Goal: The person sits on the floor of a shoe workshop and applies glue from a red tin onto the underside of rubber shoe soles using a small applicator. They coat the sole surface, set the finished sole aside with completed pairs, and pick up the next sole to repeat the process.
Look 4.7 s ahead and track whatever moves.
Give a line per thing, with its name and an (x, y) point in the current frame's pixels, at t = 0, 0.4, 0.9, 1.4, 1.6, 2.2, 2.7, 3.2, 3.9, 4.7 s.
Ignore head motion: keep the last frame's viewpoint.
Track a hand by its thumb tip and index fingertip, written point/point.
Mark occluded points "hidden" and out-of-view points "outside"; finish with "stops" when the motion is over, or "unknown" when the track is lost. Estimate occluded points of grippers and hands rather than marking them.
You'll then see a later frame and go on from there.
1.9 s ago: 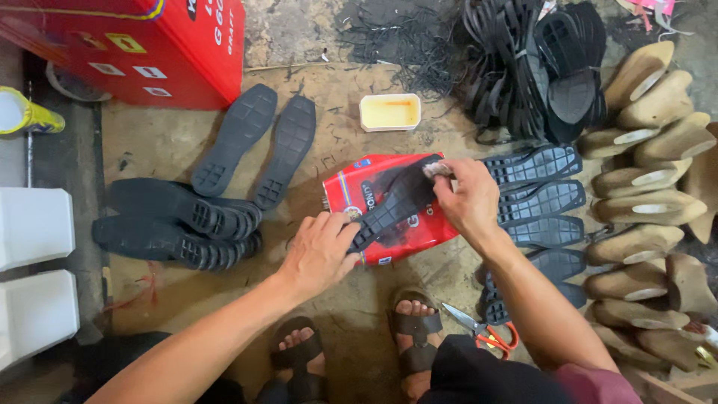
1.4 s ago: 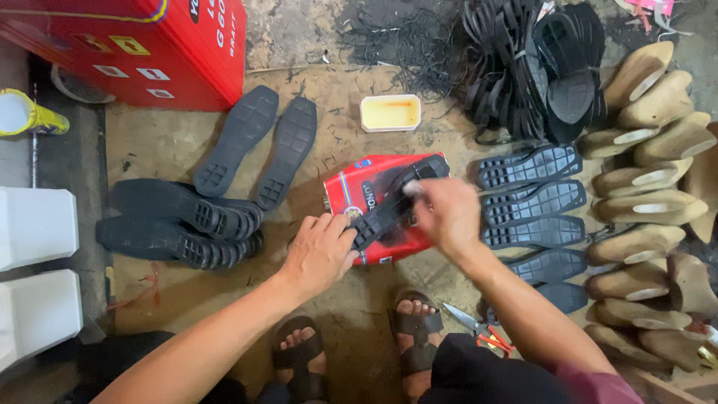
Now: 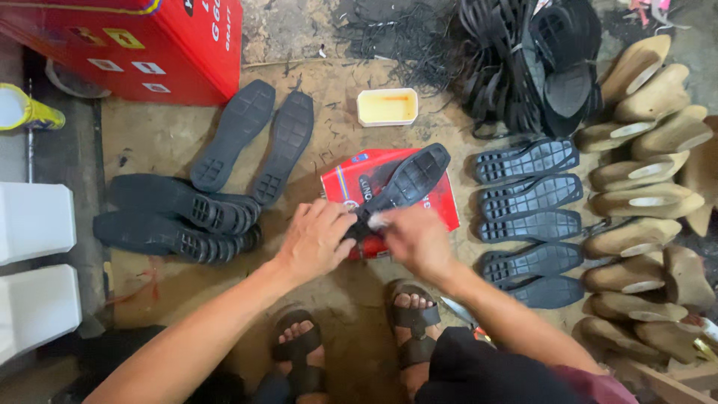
small glue applicator: (376, 222) (352, 212) (376, 233) (352, 225) (353, 217) (378, 219) (399, 177) (434, 160) (434, 202) (559, 241)
black rubber shoe sole: (398, 190) (400, 190) (395, 193) (401, 189) (399, 191) (397, 193) (388, 204) (392, 204) (404, 212) (530, 232)
left hand: (348, 245)/(352, 216) (331, 233)/(336, 201) (339, 233)/(339, 198) (326, 219)/(335, 188) (321, 220)/(332, 192) (357, 254)/(356, 199) (353, 261)/(355, 208) (353, 260)/(357, 210) (368, 267)/(365, 223) (271, 195)/(262, 166)
right hand: (394, 227)/(386, 215) (369, 222)/(362, 208) (393, 244)/(372, 231) (375, 234)/(362, 218) (364, 238)/(351, 223) (394, 229)/(383, 214) (406, 195)/(410, 192) (442, 169)/(436, 158) (424, 236)/(441, 202) (522, 239)/(577, 236)

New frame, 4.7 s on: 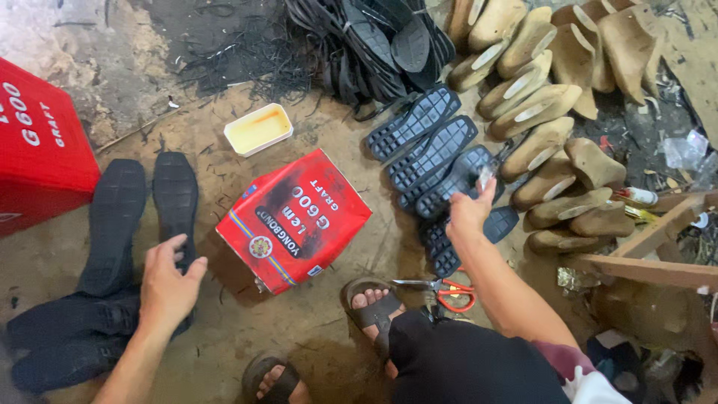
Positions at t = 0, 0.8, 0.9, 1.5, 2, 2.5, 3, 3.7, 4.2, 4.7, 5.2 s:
small glue applicator: (485, 178) (476, 170) (480, 162) (408, 174) (404, 171) (366, 165) (297, 184) (326, 168) (319, 205) (283, 247) (298, 272)
black rubber shoe sole: (175, 208) (175, 208) (175, 208) (175, 208) (178, 209) (286, 217) (287, 222) (288, 220) (297, 210) stops
left hand: (201, 260)/(180, 236) (203, 265)/(187, 244) (203, 265)/(187, 243) (200, 266)/(186, 242) (204, 267)/(187, 244) (291, 275)/(283, 259) (296, 290)/(285, 265) (299, 289)/(287, 266) (304, 275)/(293, 252) (284, 280)/(268, 242) (282, 268)/(264, 232)
right hand: (453, 191)/(498, 166) (448, 180)/(492, 151) (447, 184)/(489, 147) (403, 221)/(410, 172) (402, 202)/(411, 169) (367, 170)/(366, 153) (310, 198)/(298, 185) (333, 172)/(326, 166) (328, 207)/(318, 198) (300, 250)/(285, 239) (323, 277)/(300, 278)

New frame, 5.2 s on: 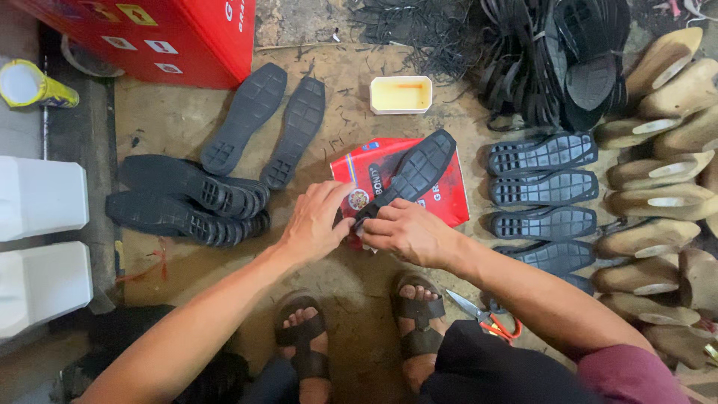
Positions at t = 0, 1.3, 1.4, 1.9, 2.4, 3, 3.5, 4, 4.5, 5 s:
small glue applicator: (365, 233) (379, 218) (403, 188) (436, 133) (439, 137) (434, 209) (457, 186) (563, 267) (561, 246) (494, 175)
black rubber shoe sole: (406, 182) (404, 189) (397, 194) (398, 194) (400, 193) (407, 195) (430, 210) (535, 259) stops
black rubber shoe sole: (294, 132) (294, 132) (294, 132) (294, 132) (294, 132) (294, 132) (294, 132) (294, 132) (289, 125) (315, 125)
left hand: (349, 223)/(352, 184) (366, 251)/(370, 205) (362, 257)/(365, 213) (364, 255)/(365, 221) (365, 255)/(367, 220) (380, 259)/(371, 227) (382, 275)/(377, 238) (267, 166)/(257, 139) (265, 190)/(257, 154) (301, 185)/(286, 160)
right hand: (384, 250)/(364, 240) (396, 227)/(389, 212) (408, 206)/(402, 187) (435, 145)/(434, 136) (448, 145)/(444, 134) (449, 212)/(447, 195) (431, 240)/(473, 183) (524, 263)/(584, 264) (523, 251)/(573, 240) (496, 181)/(512, 156)

